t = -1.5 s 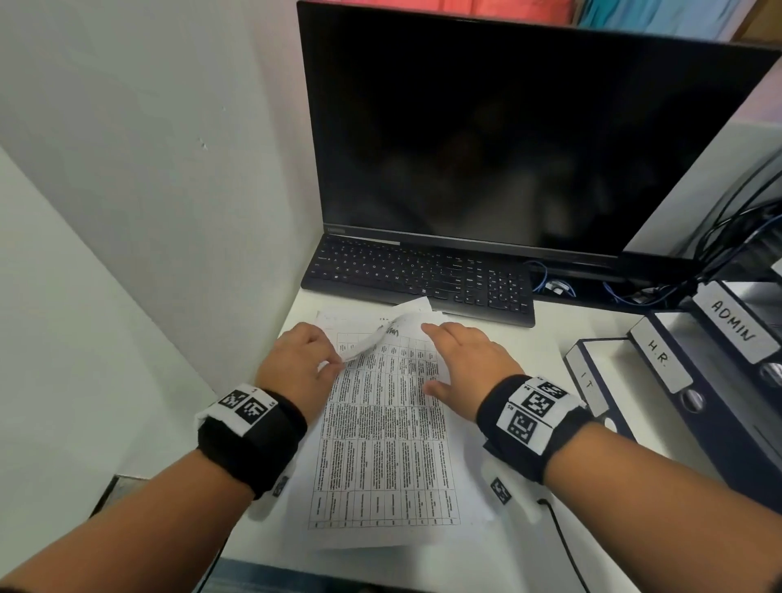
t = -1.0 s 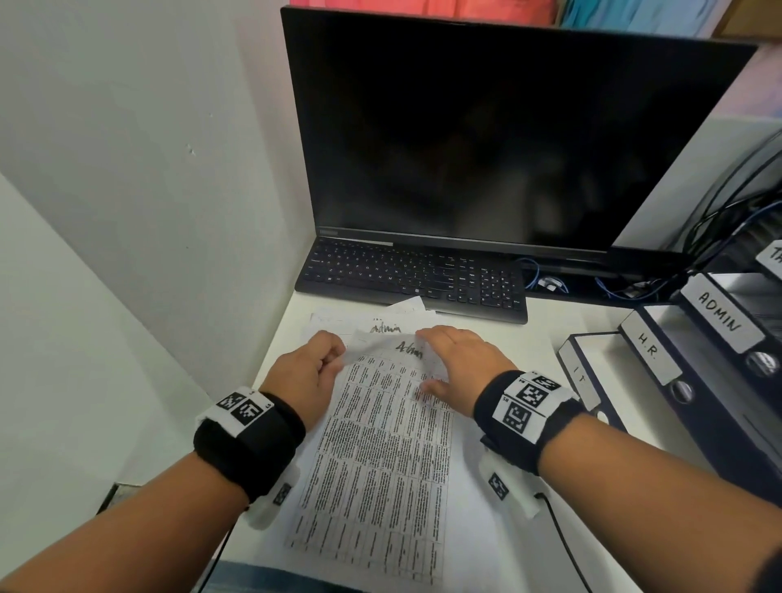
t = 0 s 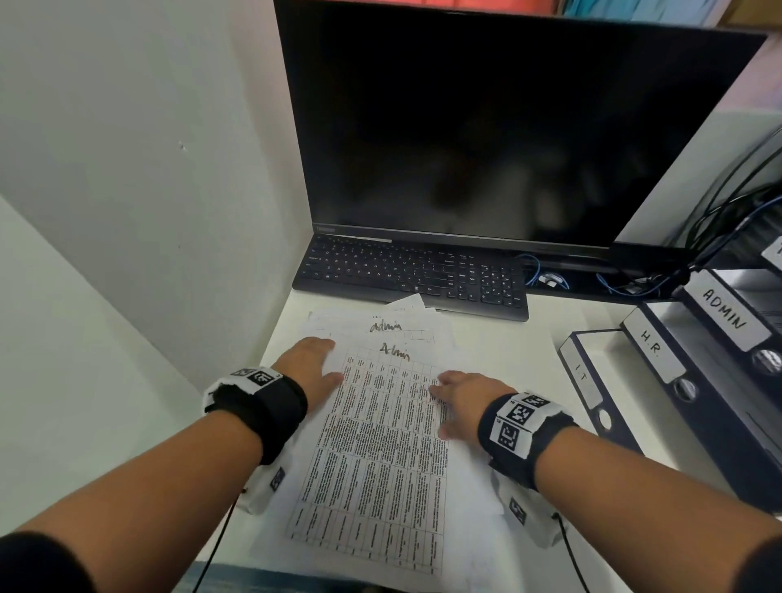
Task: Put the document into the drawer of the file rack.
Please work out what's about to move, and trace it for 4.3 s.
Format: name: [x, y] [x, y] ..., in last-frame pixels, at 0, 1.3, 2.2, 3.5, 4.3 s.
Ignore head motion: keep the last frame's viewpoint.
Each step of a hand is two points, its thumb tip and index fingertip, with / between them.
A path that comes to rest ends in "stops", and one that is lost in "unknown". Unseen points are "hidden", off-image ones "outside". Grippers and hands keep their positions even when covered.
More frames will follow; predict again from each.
stack of printed sheets marked Admin: [374, 459] [382, 460] [389, 462] [438, 320] [419, 342]
left hand: [342, 369]/[330, 337] [336, 323]/[331, 330] [337, 331]/[338, 305] [362, 275]/[360, 247] [334, 275]/[327, 255]
right hand: [437, 430]/[425, 385] [405, 378]/[390, 376] [420, 386]/[407, 381] [533, 296]/[546, 263] [527, 287]/[535, 269]

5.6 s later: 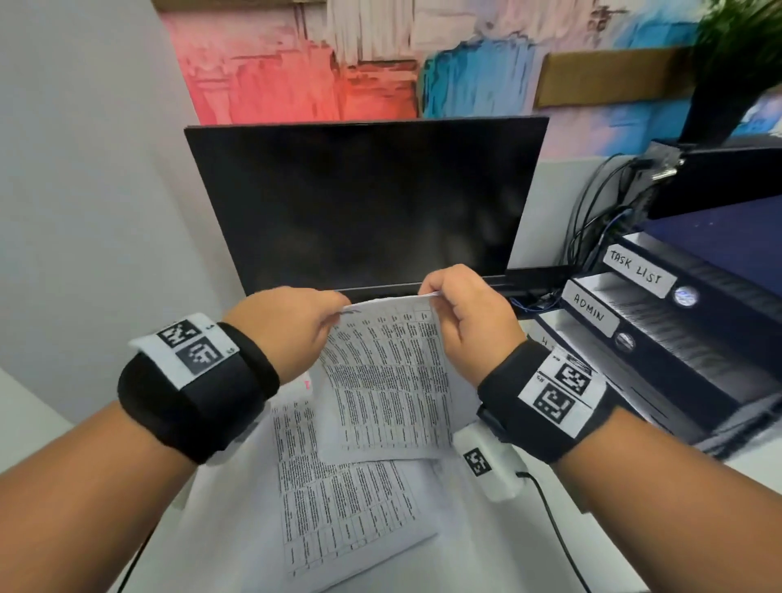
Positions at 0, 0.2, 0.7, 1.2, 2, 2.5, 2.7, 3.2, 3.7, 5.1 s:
stack of printed sheets marked Admin: [385, 381] [410, 360] [492, 307] [540, 343] [598, 316] [626, 332] [639, 335] [648, 344] [650, 348] [653, 324]
printed sheet marked IT in red: [342, 501] [342, 501] [342, 501] [342, 501] [342, 501] [342, 501] [342, 501] [342, 501] [342, 501] [342, 474]
left hand: [339, 304]/[351, 298] [347, 285]/[351, 293] [409, 295]/[411, 310] [461, 332]/[454, 336] [588, 317]/[582, 307] [629, 327]/[612, 305] [653, 327]/[658, 320] [624, 347]/[672, 337] [619, 357]/[672, 328] [280, 421]/[260, 386]
right hand: [435, 298]/[421, 302] [496, 280]/[493, 240] outside outside outside outside outside outside outside [393, 482]/[392, 468]

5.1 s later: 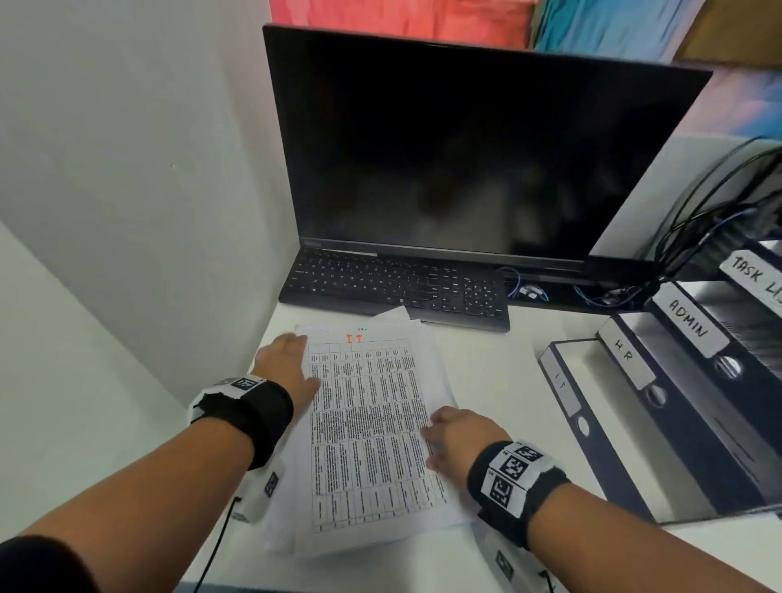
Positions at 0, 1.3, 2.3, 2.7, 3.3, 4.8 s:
printed sheet marked IT in red: [370, 434] [395, 457] [534, 354] [556, 395] [617, 440] [645, 449]
left hand: [319, 372]/[303, 333] [355, 390]/[355, 388] [449, 329]/[454, 334] [464, 377]/[456, 369] [545, 430]/[546, 413] [590, 462]/[611, 437]
right hand: [427, 458]/[425, 442] [444, 364]/[439, 362] outside outside outside outside

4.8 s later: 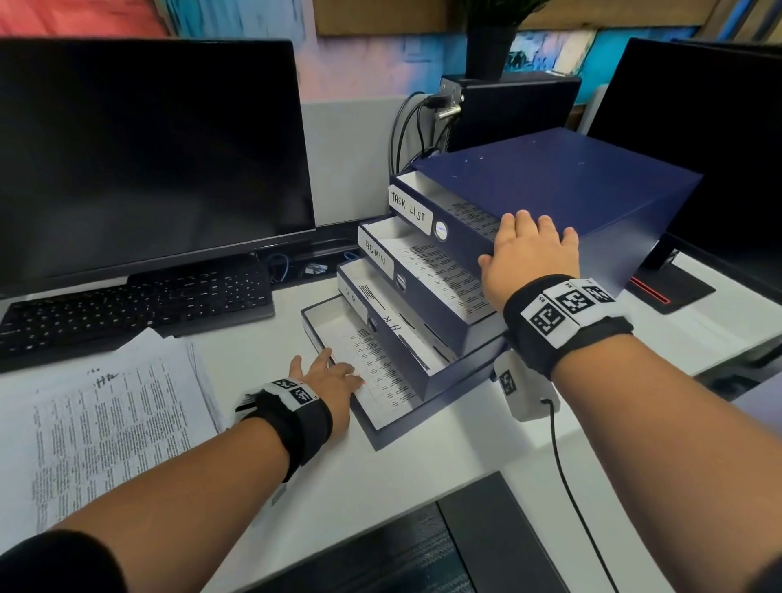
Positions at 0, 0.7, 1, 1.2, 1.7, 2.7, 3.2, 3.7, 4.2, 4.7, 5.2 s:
printed sheet marked IT in red: [373, 373] [366, 361] stops
stack of printed sheets marked HR: [110, 434] [110, 434] [110, 434] [110, 434] outside outside outside outside outside outside outside
left hand: [337, 404]/[361, 373] [160, 406]/[165, 371] [50, 473]/[21, 470] [25, 464]/[5, 463] [32, 427]/[4, 407] [15, 448]/[15, 404] [59, 438]/[31, 443] [14, 445]/[59, 405] [26, 405]/[13, 374] outside [50, 404]/[56, 407]
right hand: [482, 253]/[509, 211] [243, 329]/[251, 299] [191, 433]/[192, 426] [182, 472]/[182, 453] [187, 470]/[185, 445] [126, 430]/[121, 386] [70, 412]/[83, 407] [71, 400]/[61, 409] [85, 417]/[54, 428] [87, 417]/[60, 425] [90, 428]/[71, 424]

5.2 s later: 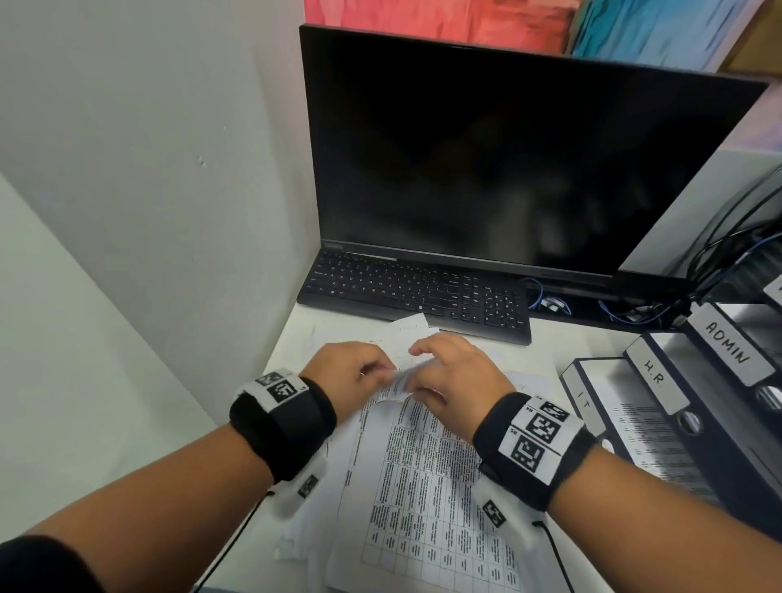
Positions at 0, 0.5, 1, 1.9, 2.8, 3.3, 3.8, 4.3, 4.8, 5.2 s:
stack of printed sheets marked HR: [422, 483] [431, 493] [435, 428] [448, 333] [447, 360] [459, 358] [520, 374] [629, 311] [607, 356] [635, 383]
left hand: [393, 370]/[394, 374] [388, 394]/[384, 376] [390, 341]/[400, 336] [373, 283]/[389, 266] [411, 308]/[370, 264] [391, 268]/[351, 200] [496, 269]/[489, 276] [532, 258]/[522, 280] [518, 326]/[499, 321] [545, 353]/[526, 352]
right hand: [416, 407]/[411, 399] [423, 391]/[413, 392] [488, 349]/[525, 284] [535, 294]/[540, 248] [541, 298]/[585, 255] [555, 283]/[548, 282] [648, 295]/[646, 257] outside outside outside

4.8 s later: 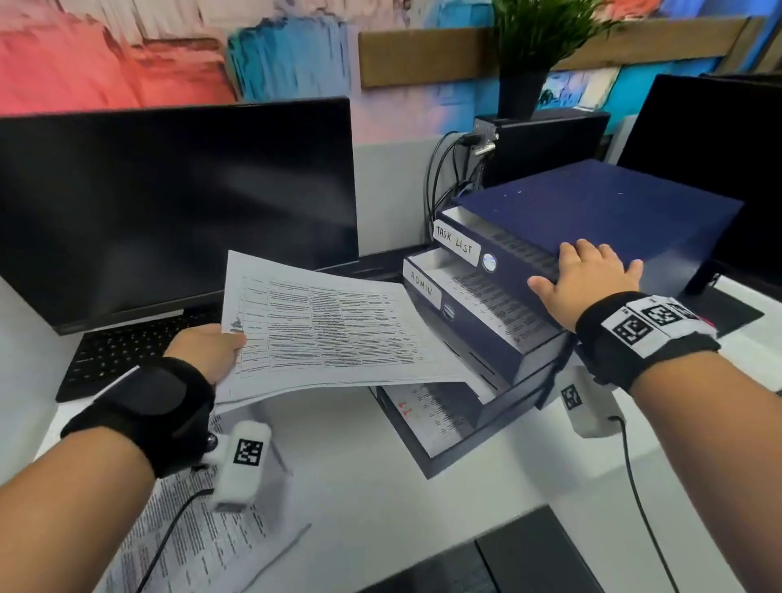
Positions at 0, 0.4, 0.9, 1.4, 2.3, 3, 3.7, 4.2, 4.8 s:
stack of printed sheets marked HR: [336, 330] [365, 342] [396, 345] [441, 352] [458, 355] [457, 358] [445, 346] stops
printed sheet marked IT in blue: [189, 532] [189, 532] [189, 532] [189, 532] [189, 532] [189, 532] [189, 532] [189, 532] [165, 516]
left hand: [242, 337]/[235, 339] [277, 350]/[272, 355] [344, 348]/[350, 349] [417, 342]/[420, 349] [433, 363]/[462, 354] [430, 390]/[465, 374] [189, 437]/[200, 400] [105, 481]/[92, 463] [84, 448]/[84, 451]
right hand: [531, 273]/[565, 244] [533, 277]/[547, 267] [540, 276]/[544, 272] [566, 266]/[571, 248] [575, 268]/[572, 248] [575, 268]/[571, 248] [285, 386]/[280, 362] [239, 496]/[232, 480] [234, 498]/[229, 475]

